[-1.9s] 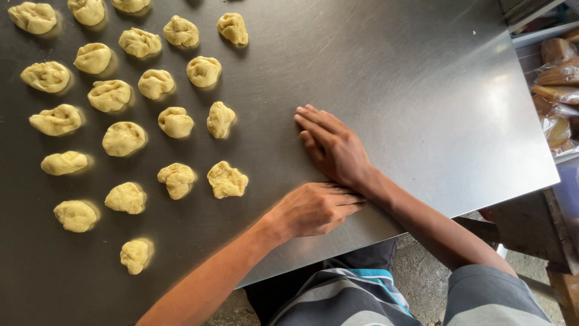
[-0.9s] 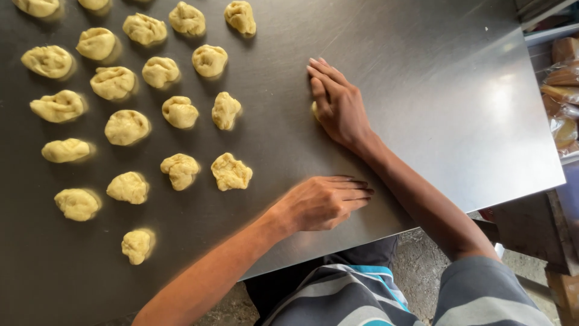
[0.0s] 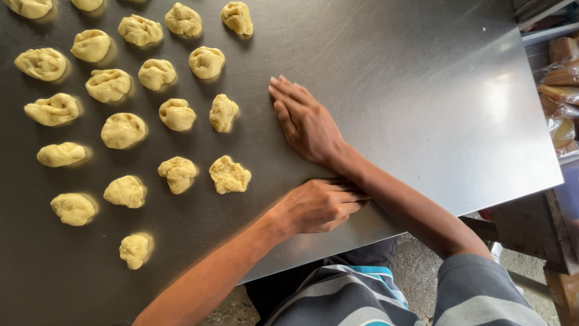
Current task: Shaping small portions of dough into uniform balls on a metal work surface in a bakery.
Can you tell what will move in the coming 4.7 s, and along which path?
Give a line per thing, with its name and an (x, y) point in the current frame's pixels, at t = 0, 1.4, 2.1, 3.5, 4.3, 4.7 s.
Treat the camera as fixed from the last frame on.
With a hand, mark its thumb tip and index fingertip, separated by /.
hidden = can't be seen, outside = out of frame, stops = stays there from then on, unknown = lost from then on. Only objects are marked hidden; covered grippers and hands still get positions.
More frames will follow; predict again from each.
right hand: (278, 104)/(270, 87) (278, 113)/(265, 96) (283, 123)/(271, 106) (301, 117)/(292, 100) (308, 100)/(301, 82) (286, 122)/(279, 102)

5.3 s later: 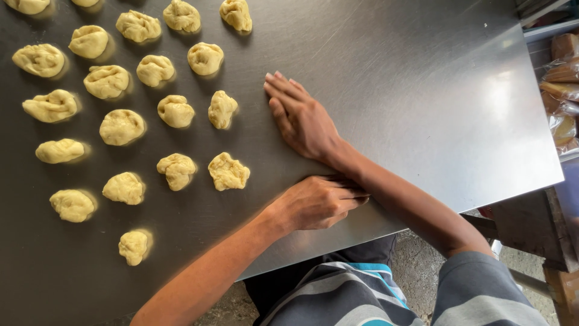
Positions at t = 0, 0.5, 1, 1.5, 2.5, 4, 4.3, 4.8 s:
small yellow dough ball: (299, 115) (294, 112) (304, 120) (305, 119) (307, 119) hidden (305, 102) (298, 100)
right hand: (273, 101)/(265, 82) (289, 80)/(282, 65) (303, 101)/(298, 84) (283, 120)/(276, 101) (308, 105)/(302, 87) (284, 115)/(277, 97) (305, 70)/(299, 57) (283, 113)/(276, 95)

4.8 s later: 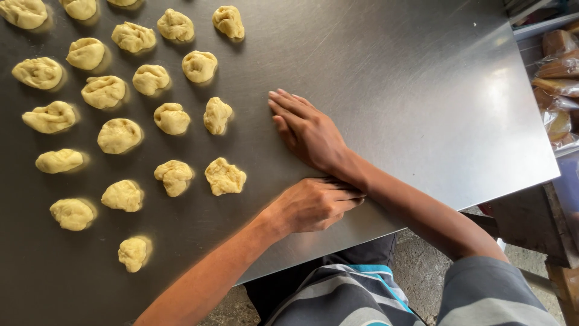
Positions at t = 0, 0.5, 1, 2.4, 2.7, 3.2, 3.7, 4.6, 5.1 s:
small yellow dough ball: (292, 103) (286, 102) (307, 113) hidden (297, 105) hidden hidden hidden (287, 107)
left hand: (343, 205)/(361, 199) (343, 205)/(363, 198) (349, 205)/(361, 204) (351, 203)/(355, 207) (348, 204)/(360, 204) (350, 203)/(357, 206) (348, 205)/(360, 203) (349, 204)/(349, 209) (343, 205)/(362, 199)
right hand: (277, 117)/(270, 99) (278, 63)/(273, 50) (307, 97)/(302, 82) (275, 114)/(267, 96) (295, 76)/(289, 63) (282, 117)/(275, 98) (268, 93)/(262, 77) (266, 115)/(257, 98) (279, 75)/(274, 61)

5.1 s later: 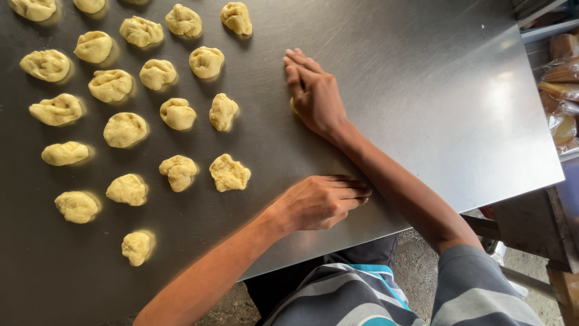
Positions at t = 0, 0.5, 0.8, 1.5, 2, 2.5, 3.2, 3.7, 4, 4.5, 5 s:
small yellow dough ball: (294, 105) (309, 112) (308, 109) (305, 101) hidden hidden hidden (305, 115) (306, 113) (309, 110) hidden
right hand: (288, 73)/(283, 59) (308, 94)/(302, 79) (279, 70)/(274, 57) (301, 69)/(294, 57) (298, 110)/(289, 94) (272, 90)/(266, 74) (277, 75)/(274, 58) (305, 93)/(300, 78) (277, 67)/(273, 54) (308, 89)/(304, 73) (276, 105)/(271, 83)

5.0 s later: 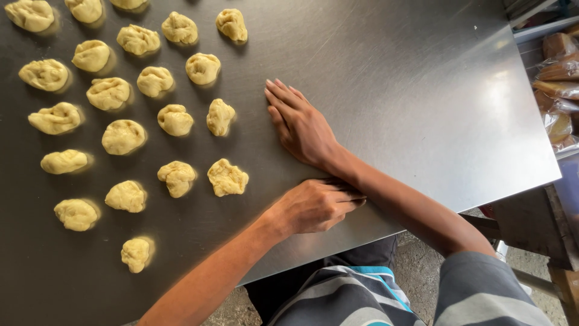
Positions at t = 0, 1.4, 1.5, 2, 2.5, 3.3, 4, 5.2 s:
left hand: (346, 206)/(362, 200) (351, 204)/(359, 205) (352, 205)/(354, 208) (352, 206)/(359, 206) (346, 206)/(361, 199) stops
right hand: (271, 109)/(266, 88) (294, 78)/(280, 71) (276, 85)/(263, 78) (300, 96)/(295, 82) (258, 106)/(252, 88) (257, 84)/(251, 72) (265, 70)/(258, 65) (287, 106)/(281, 89)

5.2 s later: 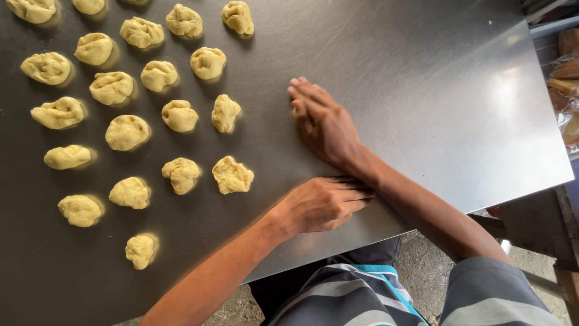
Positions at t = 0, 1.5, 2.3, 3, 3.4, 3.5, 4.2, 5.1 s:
left hand: (353, 206)/(371, 199) (360, 206)/(362, 208) (360, 207)/(353, 210) (359, 207)/(357, 210) (363, 204)/(357, 211) (356, 206)/(367, 202) stops
right hand: (295, 102)/(289, 85) (270, 112)/(261, 94) (263, 107)/(254, 89) (257, 84)/(249, 68) (288, 102)/(283, 86) (291, 85)/(285, 71) (300, 91)/(293, 78) (282, 78)/(278, 62)

